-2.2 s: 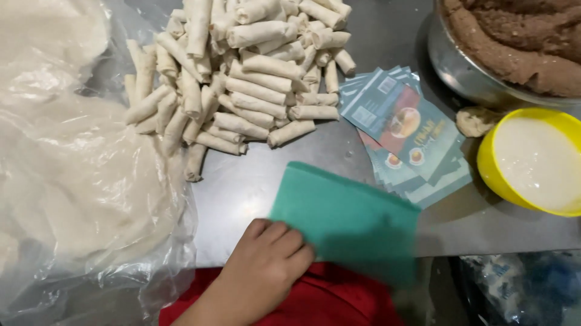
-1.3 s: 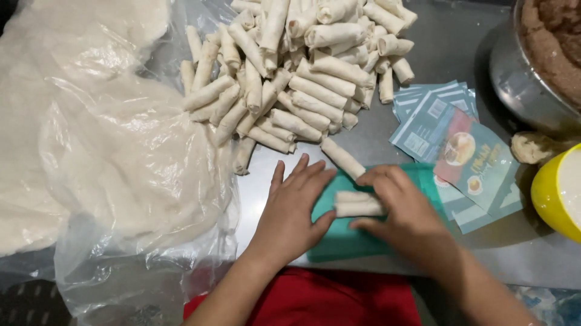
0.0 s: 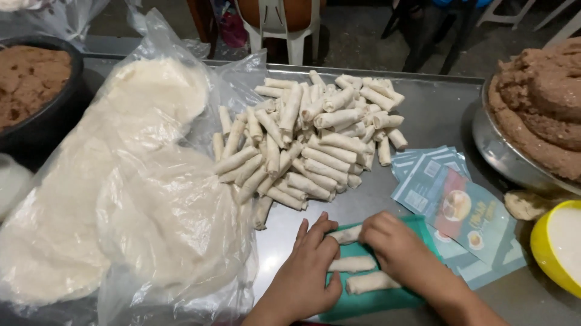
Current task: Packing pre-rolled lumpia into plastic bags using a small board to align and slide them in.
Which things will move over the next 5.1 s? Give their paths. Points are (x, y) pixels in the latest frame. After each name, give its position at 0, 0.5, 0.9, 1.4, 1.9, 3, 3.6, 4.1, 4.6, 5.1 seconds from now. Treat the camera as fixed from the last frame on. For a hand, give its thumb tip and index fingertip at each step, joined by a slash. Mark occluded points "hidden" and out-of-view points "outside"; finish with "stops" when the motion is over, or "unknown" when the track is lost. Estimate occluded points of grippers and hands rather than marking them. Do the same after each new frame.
single lumpia roll: (347, 235) (349, 234) (354, 235) (353, 234) (360, 233) (340, 230) (330, 230) (322, 230) stops
single lumpia roll: (351, 264) (346, 251) (350, 252) (356, 251) (362, 249) (344, 244) (335, 244) (328, 244) stops
single lumpia roll: (372, 283) (355, 268) (354, 269) (348, 271) (360, 264) (348, 258) (339, 258) (329, 258) stops
handful of lumpia rolls: (340, 117) (340, 117) (327, 125) (369, 285) (361, 288) (356, 286) (333, 289) stops
handful of lumpia rolls: (332, 154) (332, 154) (332, 154) (332, 154) (332, 154) (332, 154) (325, 151) (384, 232) (382, 249) (369, 246)
left hand: (330, 272)/(334, 261) (359, 285)/(350, 227) (351, 281)/(353, 232) (355, 289)/(348, 225) (364, 283)/(353, 224) (318, 258)/(306, 216) (386, 296)/(356, 219) (355, 313)/(340, 229) (355, 315)/(343, 232) (355, 316)/(343, 233)
right hand: (365, 245)/(365, 244) (364, 254)/(365, 247) (338, 147)/(331, 107) (372, 271)/(355, 246) (372, 285)/(387, 274) (376, 259)/(371, 222) (328, 165)/(335, 135) (393, 239)/(380, 220) (397, 256)/(389, 240) (383, 263)/(387, 255)

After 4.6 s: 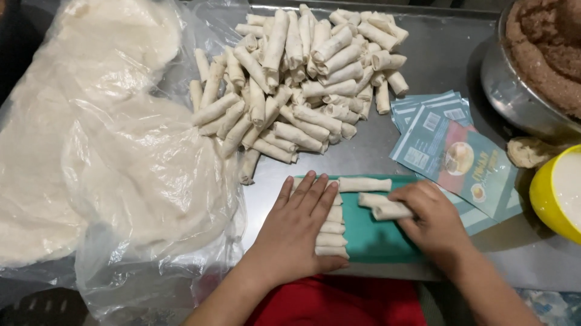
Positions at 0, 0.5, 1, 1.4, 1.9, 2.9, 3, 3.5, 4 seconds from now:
printed plastic bag: (456, 158) (456, 158) (456, 158) (456, 158) (456, 158) (456, 158) (456, 158) (452, 149) (444, 140)
handful of lumpia rolls: (377, 201) (364, 199) (357, 203) (370, 197) (374, 194) stops
handful of lumpia rolls: hidden (315, 123) (309, 138) (382, 235) (391, 234) (383, 224) stops
single lumpia roll: hidden hidden hidden (305, 147) (305, 147) (386, 247) (374, 243) (383, 250) (383, 250)
left hand: (348, 265)/(337, 185) (348, 266)/(337, 186) (349, 260)/(335, 185) (369, 254)/(356, 171) (376, 228)/(371, 177) (383, 228)/(373, 176) (376, 218)/(367, 166) (381, 261)/(368, 183) (399, 225)/(385, 173)
right hand: (392, 208)/(384, 192) (378, 215)/(382, 207) (316, 156)/(320, 130) (391, 242)/(386, 225) (409, 254)/(408, 238) (406, 261)/(411, 255) (400, 252)/(397, 246) (421, 179)/(436, 145) (449, 141)/(453, 124)

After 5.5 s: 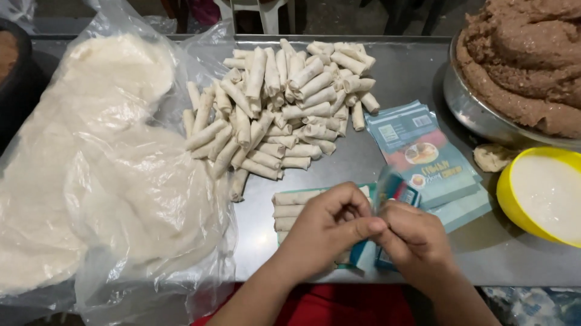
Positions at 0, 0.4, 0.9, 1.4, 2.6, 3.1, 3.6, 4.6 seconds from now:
green plastic board: (350, 228) (350, 228) (350, 228) (350, 228) (337, 222) (357, 235) (418, 216) (380, 231)
printed plastic bag: (389, 217) (388, 201) (360, 165) (348, 177) (240, 184) (254, 208) (289, 235) (269, 212)
left hand: (366, 214)/(356, 212) (340, 209)/(335, 214) (349, 197)/(351, 164) (411, 248)/(435, 222) (288, 205)/(293, 195) (293, 212)/(300, 211) (315, 207)/(330, 199) (323, 210)/(321, 188)
right hand: (380, 221)/(391, 240) (384, 222)/(399, 245) (360, 240)/(366, 241) (336, 173)/(321, 150) (327, 260)/(312, 186) (372, 279)/(342, 198) (411, 261)/(390, 177) (361, 210)/(360, 201)

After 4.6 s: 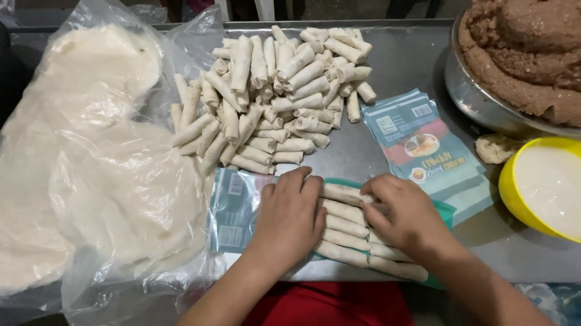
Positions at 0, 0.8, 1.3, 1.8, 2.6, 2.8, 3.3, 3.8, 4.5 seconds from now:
green plastic board: (381, 231) (385, 233) (385, 233) (381, 233) (382, 232) (382, 227) (385, 222) (389, 225) (413, 227)
left hand: (322, 211)/(319, 187) (374, 252)/(349, 197) (375, 248)/(335, 171) (372, 273)/(356, 183) (358, 278)/(361, 182) (349, 269)/(358, 185) (339, 223)/(316, 182) (323, 223)/(305, 203) (312, 220)/(320, 217)
right hand: (361, 208)/(361, 199) (379, 192)/(372, 179) (373, 225)/(364, 192) (369, 275)/(387, 198) (364, 290)/(366, 185) (361, 292)/(359, 182) (375, 264)/(354, 185) (378, 261)/(352, 185) (403, 265)/(388, 185)

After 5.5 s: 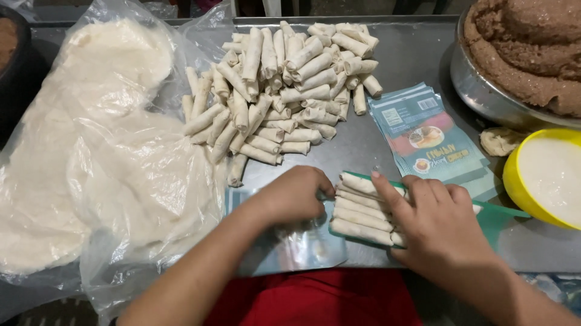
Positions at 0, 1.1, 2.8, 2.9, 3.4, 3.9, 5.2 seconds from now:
green plastic board: (422, 214) (360, 228) (495, 96) (476, 114) (429, 148) stops
printed plastic bag: (290, 235) (324, 205) (342, 213) (337, 216) (371, 198) (365, 187) (354, 206)
left hand: (313, 214)/(335, 197) (341, 263)/(349, 226) (388, 188)/(369, 185) (385, 192)/(366, 187) (376, 282)/(382, 217) (372, 257)/(365, 261) (378, 255)/(374, 219)
right hand: (395, 252)/(377, 178) (372, 282)/(417, 179) (574, 97)/outside (574, 97)/outside (415, 254)/(425, 224) (368, 225)/(362, 213) (389, 272)/(384, 264)

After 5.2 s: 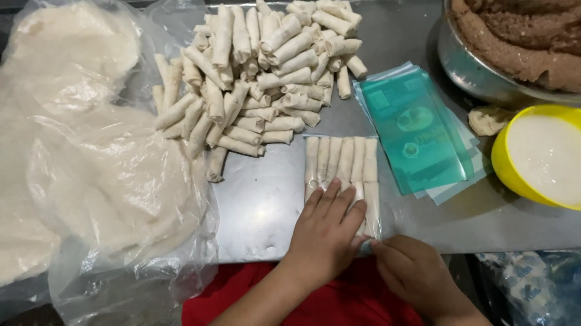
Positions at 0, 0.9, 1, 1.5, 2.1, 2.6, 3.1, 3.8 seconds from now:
green plastic board: (416, 131) (416, 131) (416, 131) (397, 151) (362, 202) (358, 215) (354, 205) (360, 208)
handful of lumpia rolls: (290, 50) (290, 50) (290, 50) (290, 50) (290, 50) (275, 47) (348, 146) (347, 204)
left hand: (366, 240)/(362, 205) (373, 200)/(387, 161) (377, 178)/(397, 144) (370, 173)/(367, 174) (335, 203)/(340, 155) (335, 217)/(332, 163) (336, 213)/(310, 145) (323, 210)/(321, 189)

